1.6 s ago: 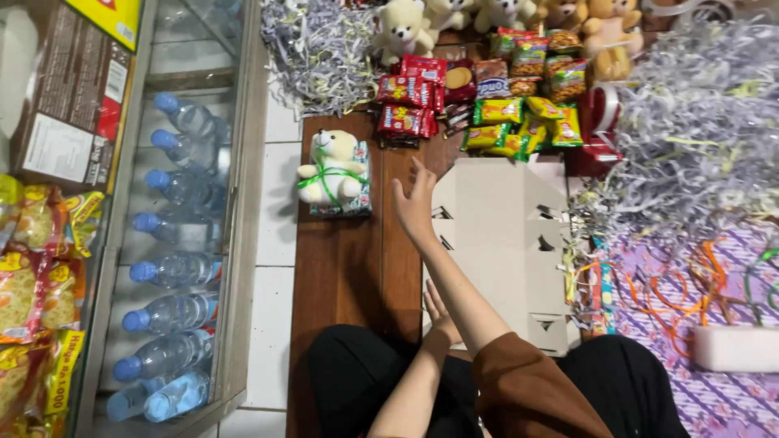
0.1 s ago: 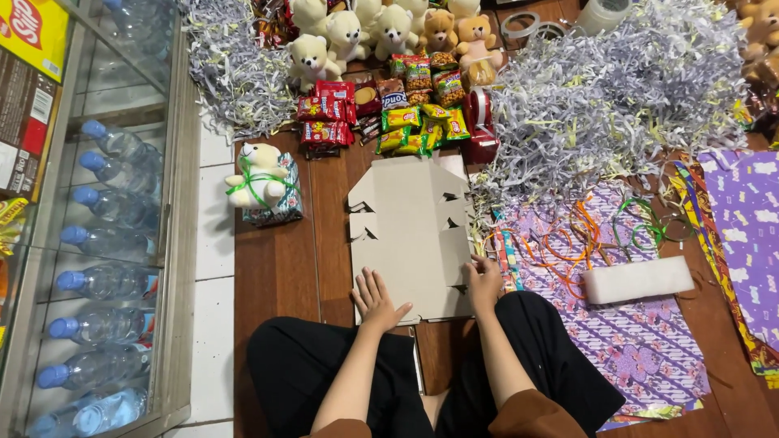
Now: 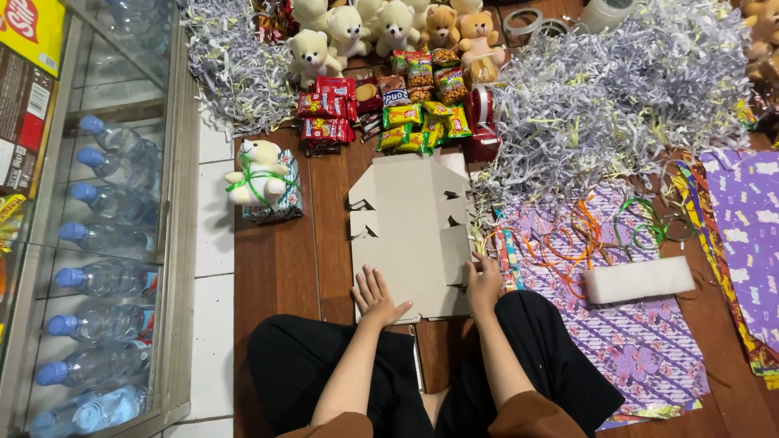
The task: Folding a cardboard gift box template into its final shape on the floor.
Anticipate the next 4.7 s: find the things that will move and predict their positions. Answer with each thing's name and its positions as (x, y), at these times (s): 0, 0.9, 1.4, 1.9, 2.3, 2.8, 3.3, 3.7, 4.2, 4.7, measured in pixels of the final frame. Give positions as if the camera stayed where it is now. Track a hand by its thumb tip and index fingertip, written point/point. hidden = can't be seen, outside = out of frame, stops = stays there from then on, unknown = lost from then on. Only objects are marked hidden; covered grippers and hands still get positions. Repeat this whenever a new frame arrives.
right hand: (468, 263)/(471, 253) (460, 273)/(455, 258) (462, 278)/(458, 259) (460, 276)/(468, 257) (449, 277)/(461, 258) (444, 277)/(463, 255) (452, 272)/(461, 248) (461, 269)/(461, 254) (435, 281)/(436, 255) (415, 274)/(423, 262)

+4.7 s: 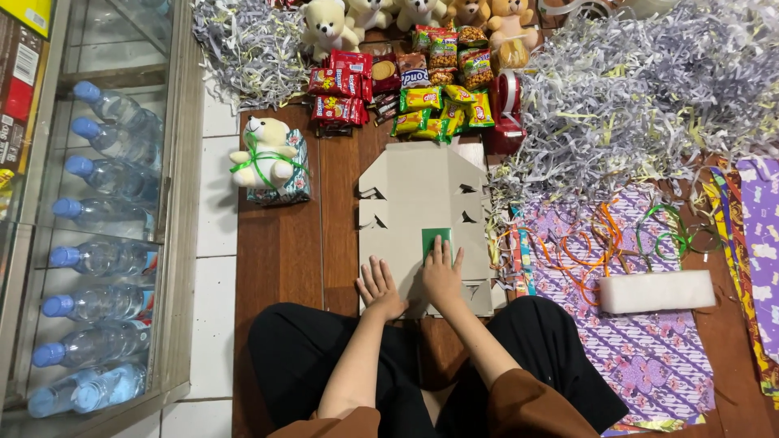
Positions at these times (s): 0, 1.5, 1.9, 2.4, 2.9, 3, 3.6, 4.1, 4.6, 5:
right hand: (425, 269)/(433, 256) (417, 253)/(431, 230) (413, 275)/(429, 250) (423, 310)/(430, 285) (464, 298)/(472, 280) (469, 299)/(472, 284) (478, 299)/(473, 291) (470, 305)/(469, 298) (457, 309)/(458, 310) (459, 292)/(458, 282)

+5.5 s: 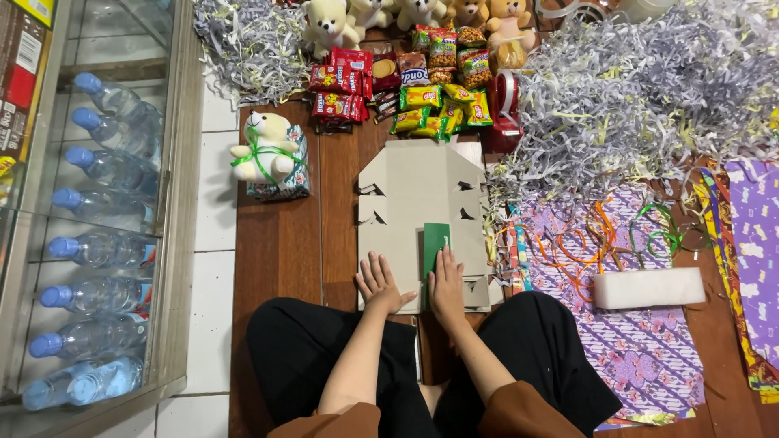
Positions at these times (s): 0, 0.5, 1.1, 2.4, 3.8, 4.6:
left hand: (414, 290)/(381, 257) (415, 290)/(381, 257) (417, 290)/(382, 256) (391, 268)/(371, 247) (410, 311)/(412, 274) (384, 271)/(365, 248)
right hand: (430, 273)/(438, 251) (419, 275)/(436, 251) (420, 275)/(436, 251) (452, 260)/(456, 250) (425, 267)/(442, 243) (410, 277)/(437, 248)

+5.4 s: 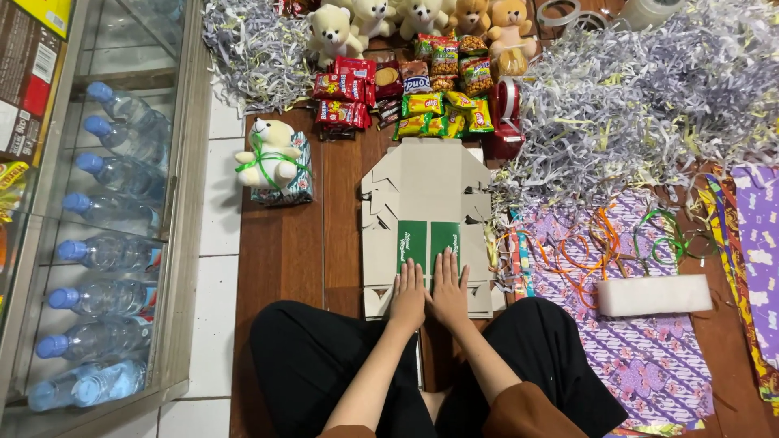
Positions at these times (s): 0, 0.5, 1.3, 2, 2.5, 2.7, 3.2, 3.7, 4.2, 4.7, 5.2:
left hand: (416, 304)/(416, 267) (413, 298)/(414, 266) (415, 307)/(415, 276) (419, 255)/(406, 230) stops
right hand: (420, 288)/(439, 256) (428, 274)/(439, 251) (424, 248)/(438, 225) (422, 253)/(436, 229) (434, 248)/(441, 226) (459, 234)/(473, 211) (452, 222)/(469, 198) (419, 230)/(436, 208) (420, 232)/(436, 210) (424, 245)/(431, 222) (422, 261)/(430, 238)

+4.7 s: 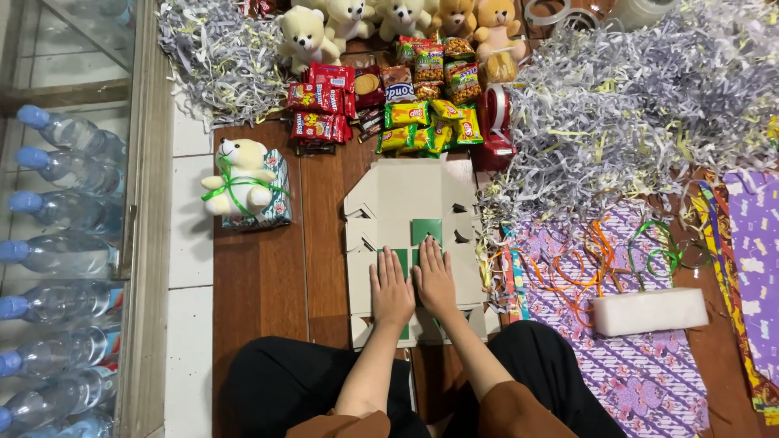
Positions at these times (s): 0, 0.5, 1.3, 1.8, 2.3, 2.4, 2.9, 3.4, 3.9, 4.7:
left hand: (409, 279)/(394, 254) (410, 280)/(395, 255) (393, 260)/(368, 240) (375, 247)/(353, 228) (363, 245)/(343, 227) (362, 246)/(344, 227) (359, 232)/(358, 232) (374, 228)/(370, 230) (373, 227)/(373, 232) (416, 254)/(397, 226)
right hand: (414, 268)/(421, 243) (413, 287)/(420, 262) (402, 291)/(420, 261) stops

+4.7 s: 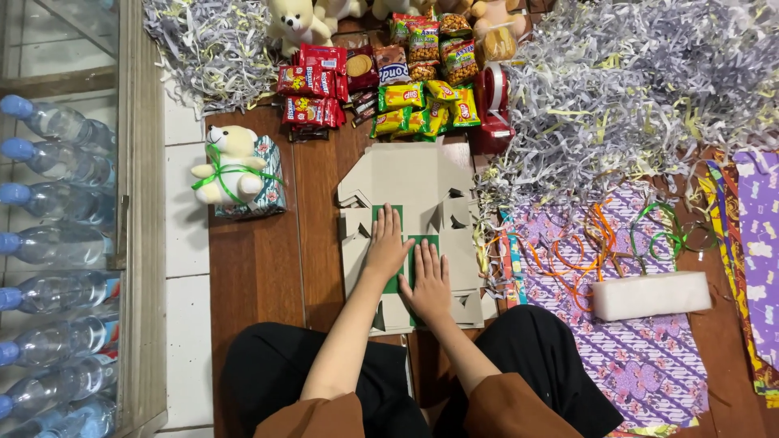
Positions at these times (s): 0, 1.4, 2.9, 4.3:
left hand: (413, 239)/(394, 211) (394, 255)/(382, 231) stops
right hand: (399, 276)/(416, 246) (399, 279)/(417, 248) (452, 250)/(452, 232) (410, 252)/(423, 227)

